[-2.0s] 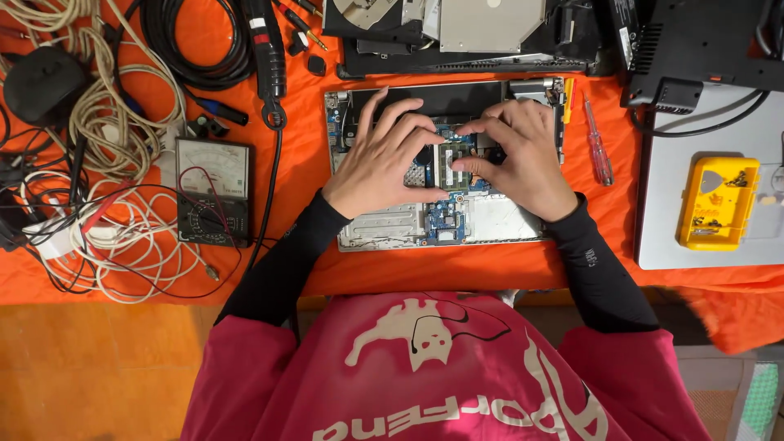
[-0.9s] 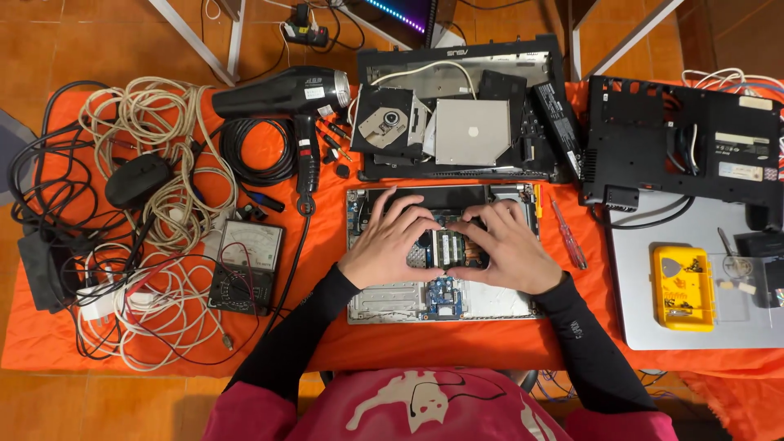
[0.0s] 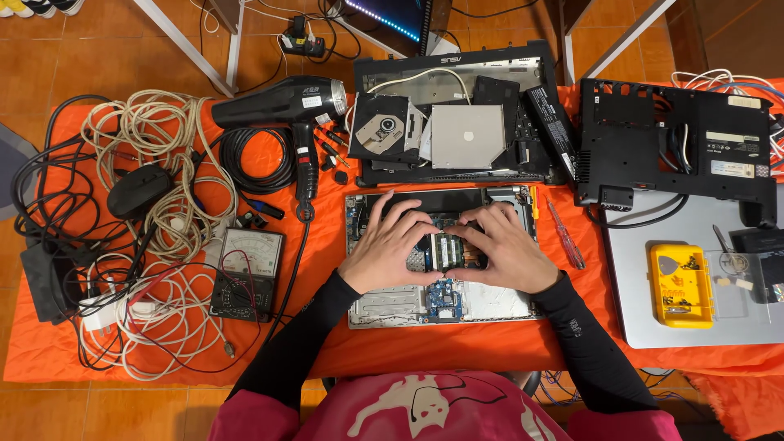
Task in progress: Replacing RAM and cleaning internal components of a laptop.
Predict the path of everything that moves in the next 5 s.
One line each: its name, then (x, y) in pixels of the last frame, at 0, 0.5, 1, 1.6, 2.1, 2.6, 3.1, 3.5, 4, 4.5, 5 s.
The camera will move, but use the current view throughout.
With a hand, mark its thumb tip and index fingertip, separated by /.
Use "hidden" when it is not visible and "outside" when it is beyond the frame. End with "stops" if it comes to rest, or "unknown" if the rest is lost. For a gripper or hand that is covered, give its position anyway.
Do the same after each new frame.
green RAM module: (443, 251) (443, 250) (444, 249) (445, 247) (441, 236) stops
left hand: (439, 281)/(432, 234) (440, 283)/(432, 232) (440, 279)/(432, 229) (442, 276)/(433, 228) (324, 178)/(347, 169) (326, 184)/(345, 168) (360, 181)/(358, 165) (349, 174)/(348, 168) (342, 172)/(342, 166) (345, 170)/(345, 164) (343, 165)/(344, 159)
right hand: (451, 278)/(450, 233) (451, 279)/(450, 233) (451, 278)/(450, 232) (452, 276)/(450, 230) (529, 182)/(513, 174) (525, 178)/(507, 173) (518, 183)/(505, 176) (396, 440)/(375, 440) outside outside outside

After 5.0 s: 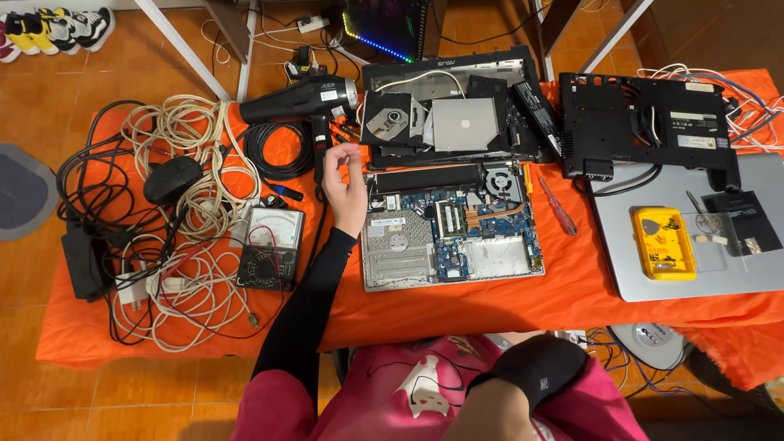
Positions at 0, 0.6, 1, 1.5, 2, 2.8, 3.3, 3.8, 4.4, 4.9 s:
black laptop bottom cover: (646, 125) (646, 125) (646, 125) (646, 125) (646, 125) (646, 125) (646, 125) (646, 125) (623, 133) (626, 126)
right hand: outside (493, 417)/(433, 414) unknown

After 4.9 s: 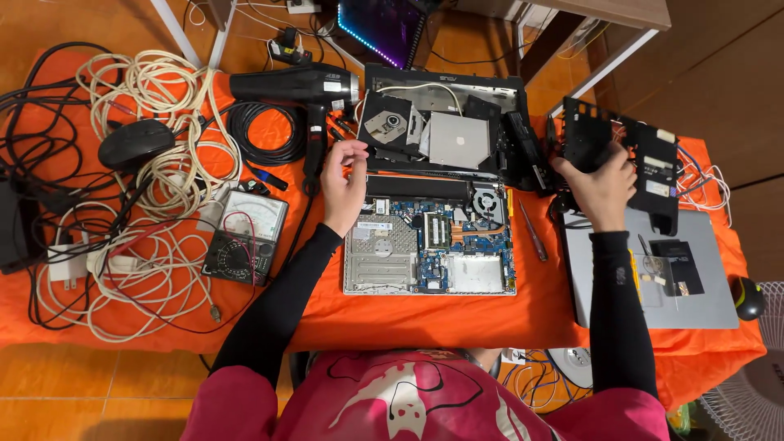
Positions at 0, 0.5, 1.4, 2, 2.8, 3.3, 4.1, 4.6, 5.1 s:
black laptop bottom cover: (619, 159) (530, 132) (396, 139) (423, 150) (557, 147) (546, 160) (532, 145) (536, 133) (552, 126)
black hair dryer: (306, 88) (306, 88) (306, 88) (306, 88) (306, 88) (306, 88) (306, 88) (306, 88) (293, 74)
left hand: (362, 157)/(364, 149) (386, 174)/(406, 153) (391, 199)/(400, 160) (399, 215)/(414, 170) (420, 217)/(420, 194) (425, 244)/(425, 215) (426, 249)/(431, 225) (350, 140)/(330, 115) (320, 125)/(291, 127)
right hand: (556, 166)/(614, 145) (492, 251)/(516, 174) (497, 208)/(531, 146) (511, 209)/(499, 206) (576, 173)/(570, 176) (592, 167)/(582, 159) (574, 180)/(612, 158) (563, 174)/(588, 147) (555, 158)/(573, 139)

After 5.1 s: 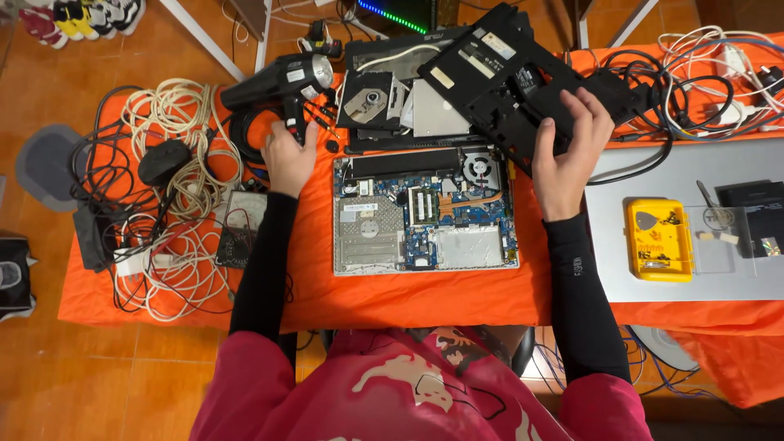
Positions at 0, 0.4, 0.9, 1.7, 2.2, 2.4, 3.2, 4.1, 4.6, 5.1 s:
black laptop bottom cover: (527, 88) (501, 136) stops
black hair dryer: (285, 82) (349, 154) (566, 281) (514, 279) (508, 268) (509, 262) (518, 262) (521, 275) stops
left hand: (316, 125)/(292, 131) (384, 229)/(351, 210) (450, 346)/(441, 318) (370, 259)/(343, 234) (372, 256)/(347, 232) (373, 256)/(349, 231) (375, 256)/(354, 233) stops
right hand: (549, 122)/(566, 96) (463, 244)/(475, 197) (517, 300)/(514, 303) (488, 304)/(490, 333) (479, 291)/(480, 304) (479, 287)/(481, 294) (487, 287)/(489, 303) (491, 297)/(491, 305) (485, 296)/(490, 317) (486, 299)/(490, 313)

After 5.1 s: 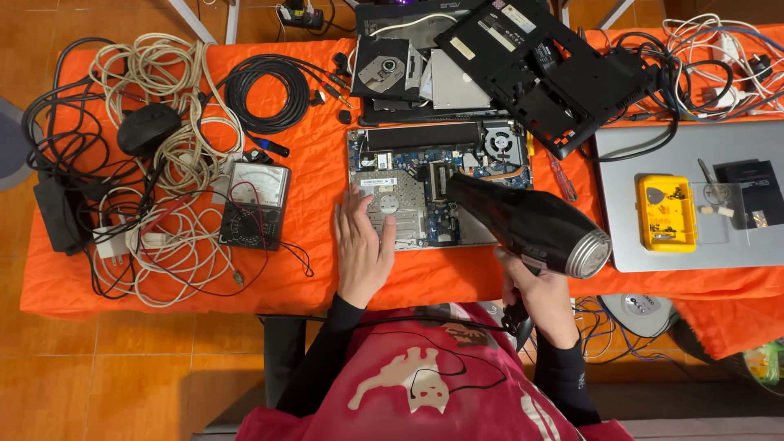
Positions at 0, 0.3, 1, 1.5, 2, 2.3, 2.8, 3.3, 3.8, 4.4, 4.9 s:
black hair dryer: (539, 225) (543, 223) (539, 229) (539, 227) (538, 227) (529, 225) (525, 214) (523, 217) (543, 246) (605, 244) (605, 265)
right hand: (500, 255)/(503, 269) (504, 250)/(505, 262) (500, 253)/(502, 267) (499, 256)/(500, 275) (499, 256)/(503, 276) (496, 253)/(498, 273) (495, 247)/(499, 265) (497, 250)/(500, 262) (513, 279)/(519, 299) (562, 273)/(563, 280) (570, 301)/(570, 305)

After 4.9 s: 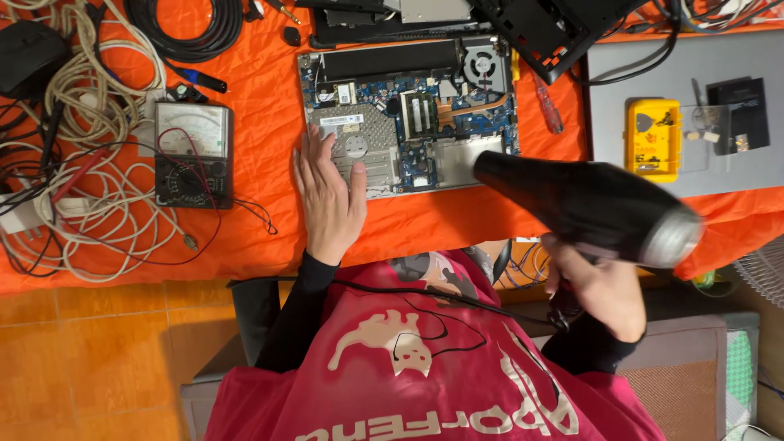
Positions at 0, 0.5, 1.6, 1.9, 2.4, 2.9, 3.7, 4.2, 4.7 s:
black laptop bottom cover: (551, 22) (551, 22) (551, 22) (551, 22) outside outside outside stops
black hair dryer: (597, 208) (490, 115) outside outside outside stops
green RAM module: (419, 114) (419, 114) (419, 114) (419, 114) (419, 114) (419, 114) (422, 133) (426, 127) (429, 120)
left hand: (359, 165)/(330, 135) (311, 143)/(284, 111) (268, 51)/outside (263, 56)/outside (288, 48)/outside (346, 45)/(339, 9) (401, 136)/(389, 80) (394, 114)/(379, 85) (387, 102)/(379, 88)
right hand: (551, 241)/(551, 245) (465, 165)/(467, 164) outside outside outside (498, 12)/outside (426, 136)/(423, 78) stops

